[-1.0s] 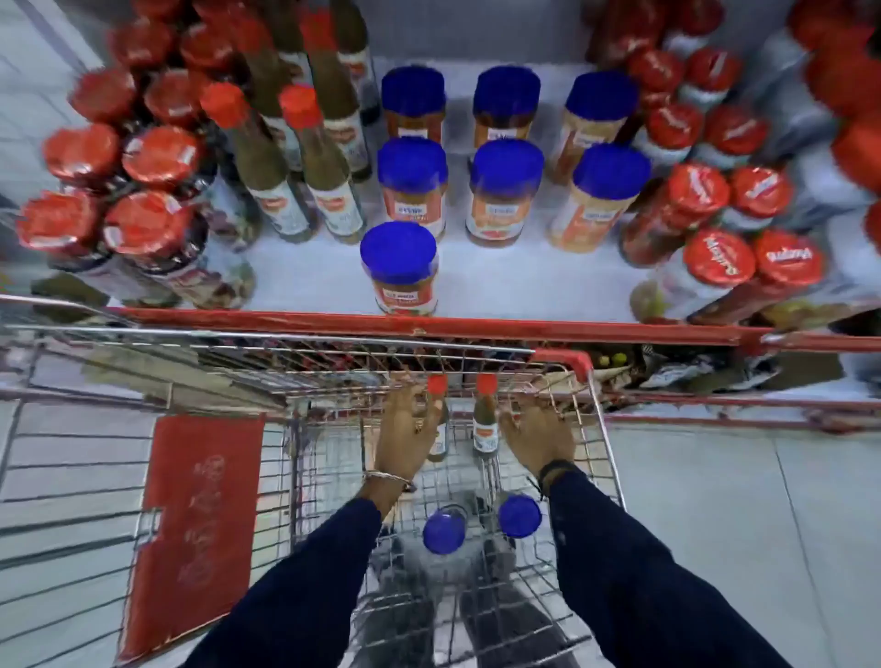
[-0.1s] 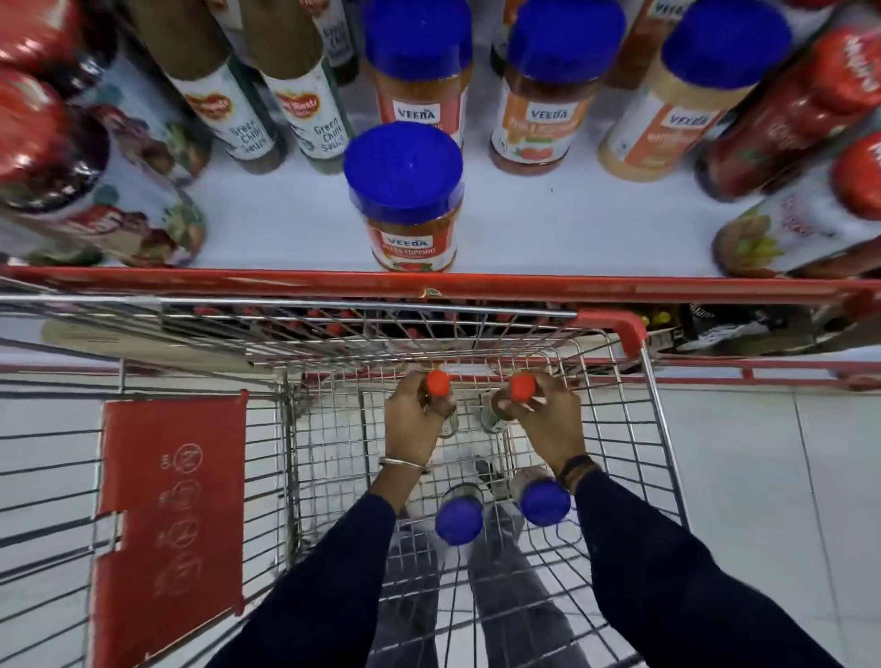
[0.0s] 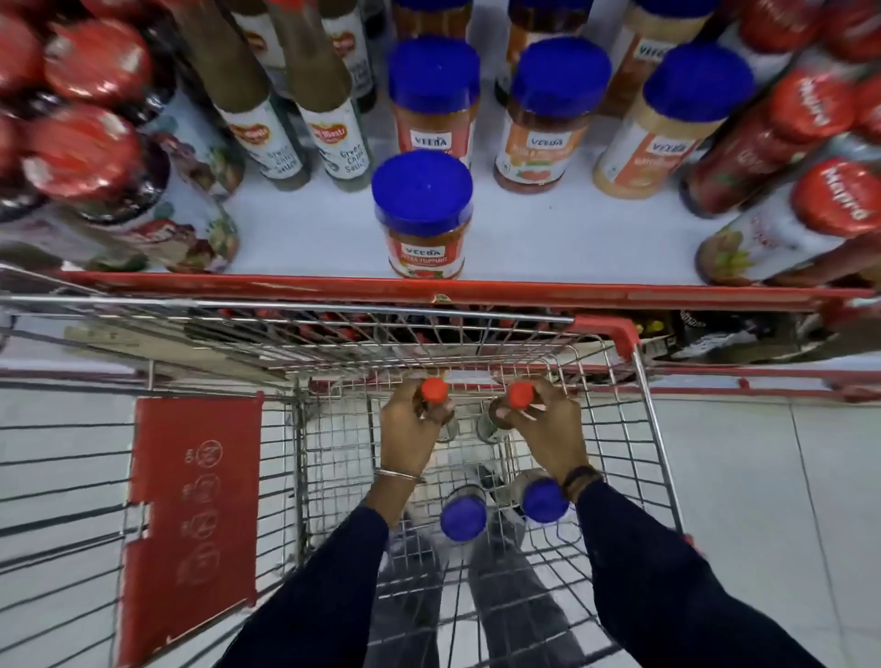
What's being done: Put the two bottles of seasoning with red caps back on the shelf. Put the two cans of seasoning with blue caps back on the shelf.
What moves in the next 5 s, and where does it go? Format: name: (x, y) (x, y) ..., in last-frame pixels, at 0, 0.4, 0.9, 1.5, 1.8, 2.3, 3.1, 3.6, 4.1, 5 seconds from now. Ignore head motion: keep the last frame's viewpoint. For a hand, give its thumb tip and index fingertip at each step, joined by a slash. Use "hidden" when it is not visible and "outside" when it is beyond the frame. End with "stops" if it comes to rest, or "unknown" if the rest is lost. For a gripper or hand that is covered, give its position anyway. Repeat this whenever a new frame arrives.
green sauce bottle with red cap: (440, 410) (361, 412) (86, 181) (229, 192) stops
green sauce bottle with red cap: (502, 413) (458, 423) (278, 185) (302, 193) stops
blue-capped jar with green label: (465, 512) (465, 512) (465, 512) (465, 512) (465, 512) (465, 512) (477, 498) (552, 358) (590, 213) (564, 221)
blue-capped jar with orange label: (540, 496) (540, 496) (540, 496) (540, 496) (540, 496) (540, 496) (539, 497) (683, 355) (690, 215) (668, 222)
left hand: (452, 403)/(435, 386) (377, 411)/(335, 368) (90, 159)/outside (221, 166)/(169, 57) (163, 198)/(75, 82) (461, 490)/(452, 442) (474, 529)/(466, 478) (568, 407)/(561, 299) (608, 243)/(620, 140) (69, 108)/(74, 39)
right hand: (498, 413)/(508, 388) (445, 429)/(460, 374) (225, 136)/(241, 17) (246, 167)/(271, 89) (281, 207)/(310, 117) (508, 498)/(518, 440) (559, 528)/(546, 478) (680, 411)/(718, 313) (693, 237)/(699, 167) (400, 183)/(411, 128)

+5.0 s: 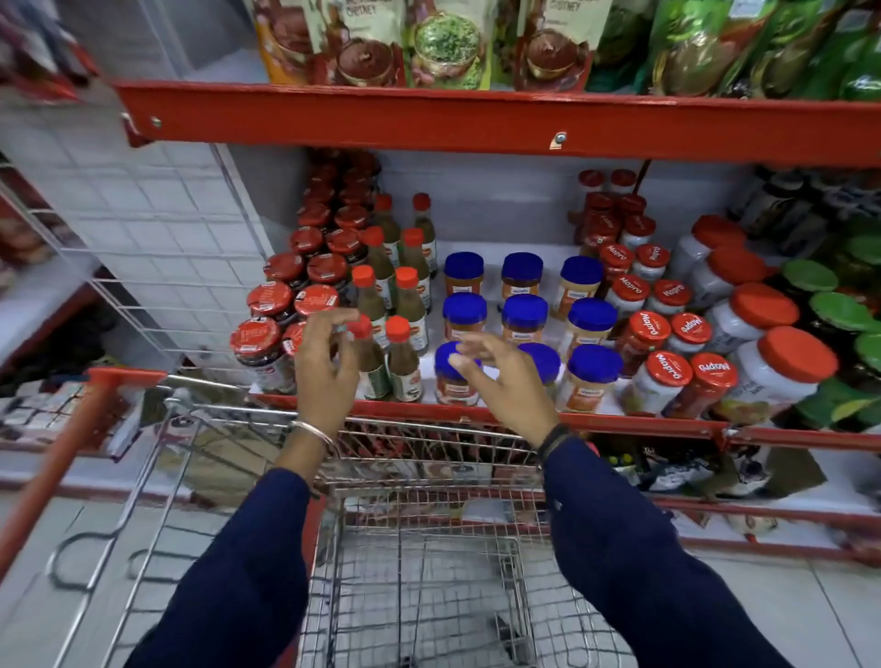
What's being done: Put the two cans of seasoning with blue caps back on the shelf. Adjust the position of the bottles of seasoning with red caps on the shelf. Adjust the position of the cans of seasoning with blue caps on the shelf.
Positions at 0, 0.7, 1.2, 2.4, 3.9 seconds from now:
left hand: (348, 333)/(356, 314) (362, 346)/(358, 313) (362, 348)/(355, 320) (356, 350)/(329, 315) (574, 407)/(569, 387)
right hand: (454, 359)/(458, 339) (391, 352)/(403, 328) (387, 349)/(402, 332) (405, 357)/(422, 330) (630, 403)/(611, 392)

